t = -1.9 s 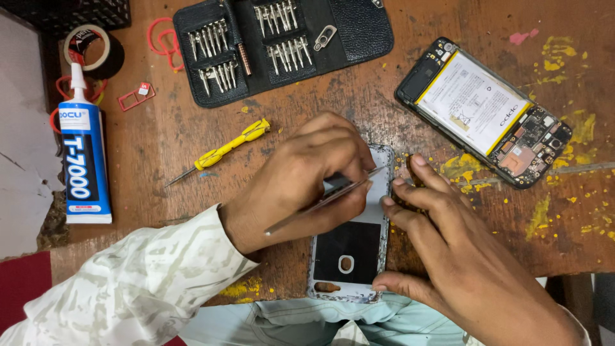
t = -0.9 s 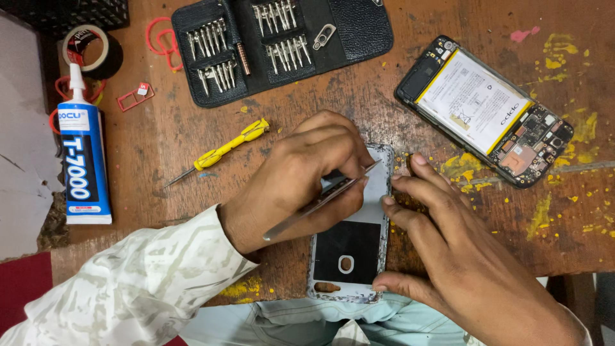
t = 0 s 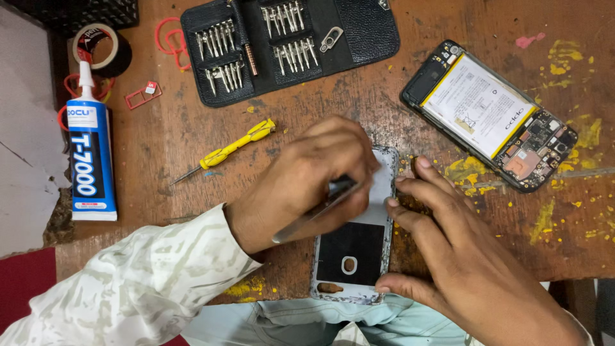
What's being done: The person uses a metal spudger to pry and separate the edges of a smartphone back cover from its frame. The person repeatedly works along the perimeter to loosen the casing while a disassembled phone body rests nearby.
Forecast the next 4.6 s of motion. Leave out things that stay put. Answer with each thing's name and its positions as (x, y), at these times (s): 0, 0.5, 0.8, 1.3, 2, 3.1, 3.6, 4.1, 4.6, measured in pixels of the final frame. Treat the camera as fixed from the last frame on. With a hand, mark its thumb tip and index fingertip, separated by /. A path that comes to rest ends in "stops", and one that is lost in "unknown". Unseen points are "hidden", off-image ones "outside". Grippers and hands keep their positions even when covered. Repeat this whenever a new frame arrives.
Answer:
metal tweezers (spudger): (325, 208) (328, 196) (330, 200) (331, 201) (333, 198) (334, 199) (342, 201) (340, 199) (337, 197)
left hand: (363, 192)/(352, 186) (363, 188)/(352, 180) (362, 196)/(354, 187) (371, 200)/(362, 190) (364, 192)/(364, 175) (375, 184)/(373, 162) (373, 190)/(375, 172) (377, 189)/(373, 173) (372, 186)/(369, 167)

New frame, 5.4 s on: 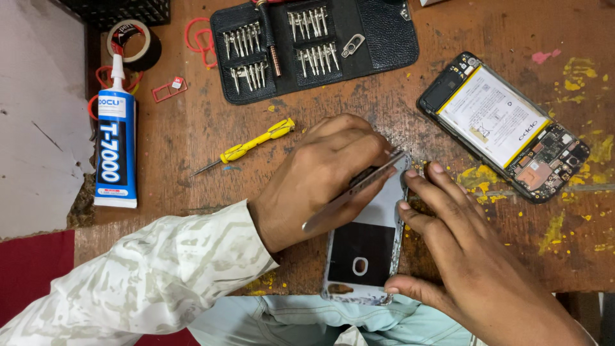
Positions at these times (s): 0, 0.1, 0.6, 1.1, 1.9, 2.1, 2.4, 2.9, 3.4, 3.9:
left hand: (389, 178)/(387, 160) (391, 174)/(387, 152) (393, 186)/(392, 168) (388, 190)/(387, 177) (384, 187)/(383, 177) (385, 188)/(383, 178) (385, 191)/(388, 175) (387, 189)/(388, 177) (387, 188)/(390, 172) (390, 187)/(393, 172)

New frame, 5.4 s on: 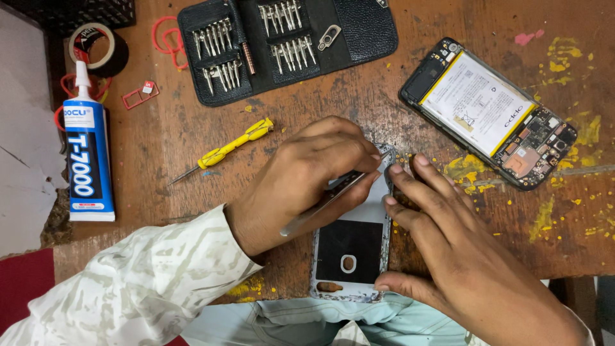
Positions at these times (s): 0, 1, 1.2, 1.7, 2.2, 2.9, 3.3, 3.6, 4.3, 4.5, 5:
metal tweezers (spudger): (335, 193) (334, 194) (337, 195) (337, 195) (334, 204) (334, 198) (333, 206) stops
left hand: (370, 184)/(373, 167) (370, 186)/(372, 171) (371, 182)/(374, 165) (372, 184)/(372, 168) (367, 187)/(364, 173) (365, 188)/(363, 172) (370, 194)/(371, 179) (368, 189)/(366, 175) (368, 195)/(366, 184) stops

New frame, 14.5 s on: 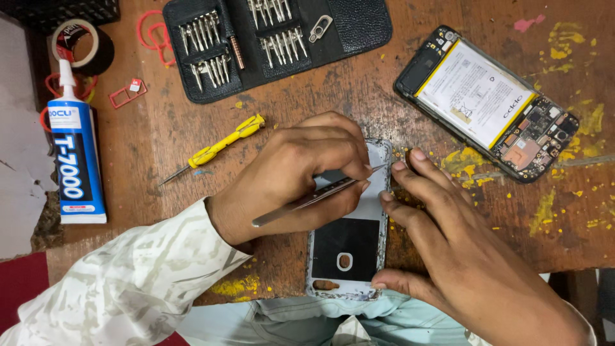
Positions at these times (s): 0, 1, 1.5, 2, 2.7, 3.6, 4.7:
metal tweezers (spudger): (319, 195) (318, 194) (321, 190) (279, 163) (277, 166) (329, 194) (328, 224)
smartphone back cover: (348, 221) (347, 220) (353, 253) (381, 255) (364, 270) (334, 227) (331, 204)
left hand: (358, 196)/(356, 184) (362, 179)/(358, 170) (366, 168)/(375, 146) (334, 155)/(346, 95) (329, 145)/(338, 104) (359, 173)/(370, 142) (367, 201)/(355, 189)
right hand: (378, 287)/(393, 211) (379, 285)/(392, 210) (387, 322)/(341, 270) (424, 328)/(390, 261) (422, 330)/(378, 276) (343, 323)/(340, 240) (371, 304)/(387, 220)

